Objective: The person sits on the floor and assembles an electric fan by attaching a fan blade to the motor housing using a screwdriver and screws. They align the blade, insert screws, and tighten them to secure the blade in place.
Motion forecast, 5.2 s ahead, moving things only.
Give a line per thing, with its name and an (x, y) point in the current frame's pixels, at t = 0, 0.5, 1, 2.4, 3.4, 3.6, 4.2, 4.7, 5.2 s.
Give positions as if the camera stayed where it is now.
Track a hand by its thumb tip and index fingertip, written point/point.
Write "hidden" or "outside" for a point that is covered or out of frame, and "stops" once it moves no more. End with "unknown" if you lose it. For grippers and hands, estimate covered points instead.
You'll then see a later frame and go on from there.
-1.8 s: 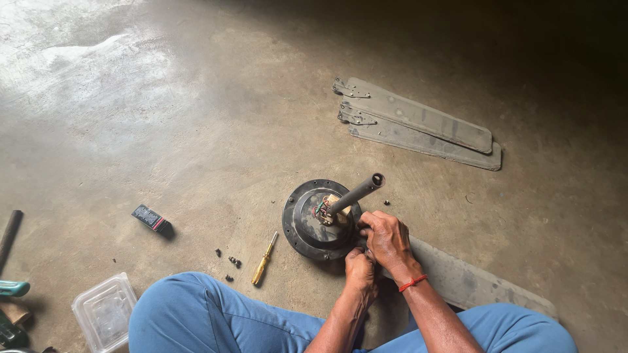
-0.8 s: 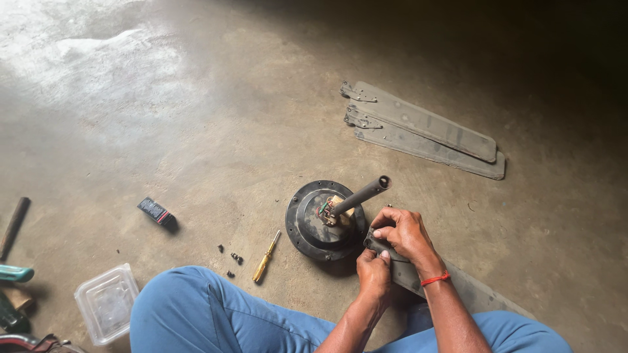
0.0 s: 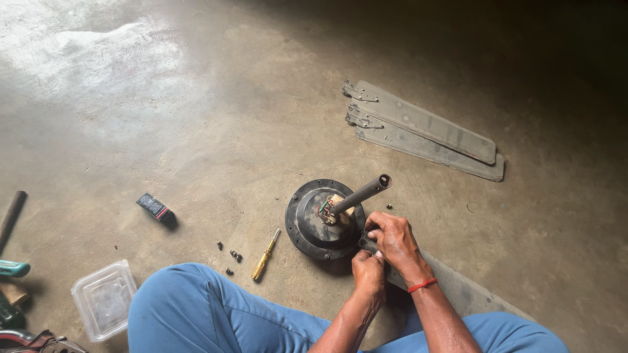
grey fan blade: (455, 288) (456, 289) (457, 287) (468, 280) (459, 279) stops

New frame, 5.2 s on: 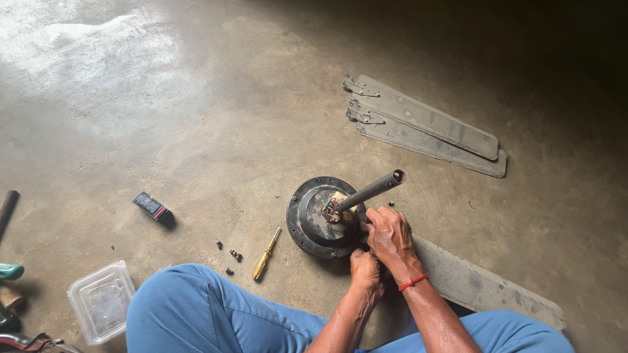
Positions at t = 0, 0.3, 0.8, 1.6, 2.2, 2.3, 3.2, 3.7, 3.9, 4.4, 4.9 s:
right hand: (370, 223)/(371, 220) (374, 222)/(368, 219) (367, 224)/(372, 221) (365, 224)/(366, 220) (364, 223)/(367, 220) (366, 222)/(371, 220) (375, 221)/(372, 215) (367, 224)/(367, 223) (383, 211)/(383, 209) (387, 204)/(390, 197) (388, 206)/(387, 201)

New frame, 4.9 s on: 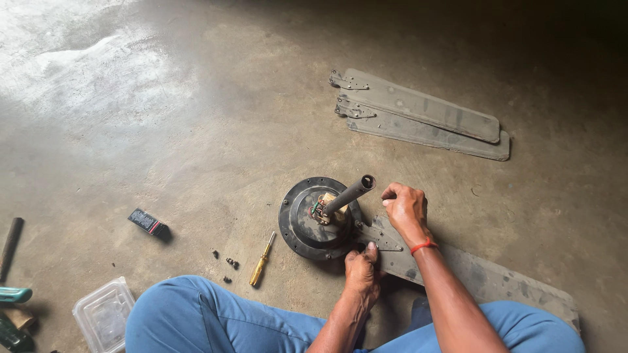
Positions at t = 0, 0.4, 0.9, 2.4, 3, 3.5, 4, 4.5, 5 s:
small black screw: (385, 199) (358, 238) hidden hidden hidden hidden hidden hidden hidden
right hand: (386, 199)/(385, 194) (364, 239)/(361, 231) (366, 237)/(357, 233) (356, 234)/(360, 230) (366, 233)/(358, 231) (360, 236)/(361, 234) (359, 234)/(359, 232) (356, 239)/(362, 234) (357, 240)/(361, 229)

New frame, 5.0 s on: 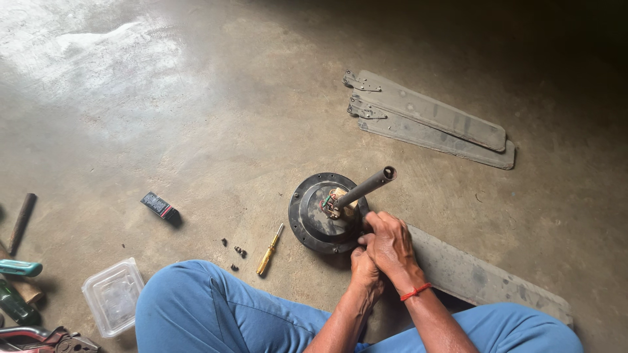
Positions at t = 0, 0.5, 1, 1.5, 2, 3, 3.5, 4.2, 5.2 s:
black-handled screwdriver: hidden hidden hidden hidden hidden hidden (362, 325) (370, 332) (408, 244)
left hand: (380, 235)/(382, 240) (378, 235)/(377, 239) (377, 236)/(382, 240) (379, 237)/(379, 240) (377, 234)/(382, 237) (381, 239)/(380, 237) (378, 238)/(380, 245) (377, 238)/(384, 244) (366, 232)/(378, 240)
right hand: (364, 236)/(369, 225) (359, 233)/(367, 228) (361, 232)/(361, 227) (360, 234)/(370, 225) (360, 229)/(365, 223) (364, 235)/(368, 226) (383, 316)/(373, 308) (382, 319)/(365, 307) (412, 245)/(418, 237)

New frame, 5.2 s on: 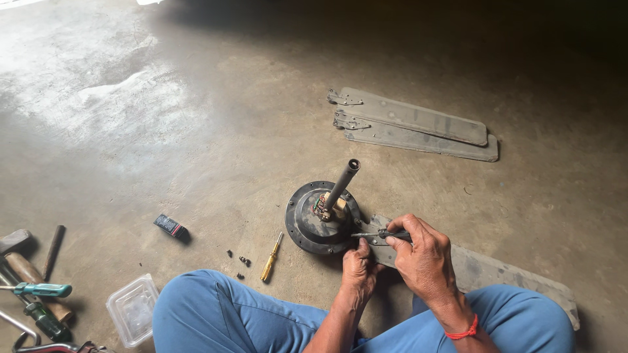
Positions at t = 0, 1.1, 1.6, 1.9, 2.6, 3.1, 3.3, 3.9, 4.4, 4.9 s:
grey fan blade: (467, 269) (467, 269) (468, 269) (468, 267) (475, 270) (479, 270) stops
black-handled screwdriver: (384, 234) (378, 229) (368, 232) (366, 233) (367, 234) (370, 234) stops
right hand: (391, 237)/(395, 228) (382, 230)/(390, 224) (374, 228)/(377, 221) (375, 232)/(373, 224) (376, 230)/(378, 225) stops

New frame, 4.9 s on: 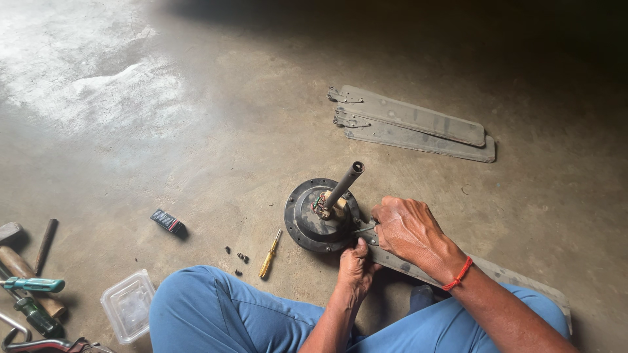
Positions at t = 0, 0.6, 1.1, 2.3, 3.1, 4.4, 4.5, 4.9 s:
grey fan blade: (479, 268) (486, 268) (418, 273) (420, 273) (426, 268) (426, 268) stops
black-handled screwdriver: (373, 227) (373, 231) (359, 231) (361, 232) (377, 211) stops
left hand: (362, 236)/(372, 239) (347, 232)/(367, 234) (338, 234)/(358, 230) stops
right hand: (378, 225)/(383, 222) (380, 239)/(381, 226) (378, 228)/(377, 228) (375, 234)/(377, 226) (395, 217)/(393, 214) (386, 218)/(391, 216) (387, 214)/(388, 211) (393, 216)/(387, 208)

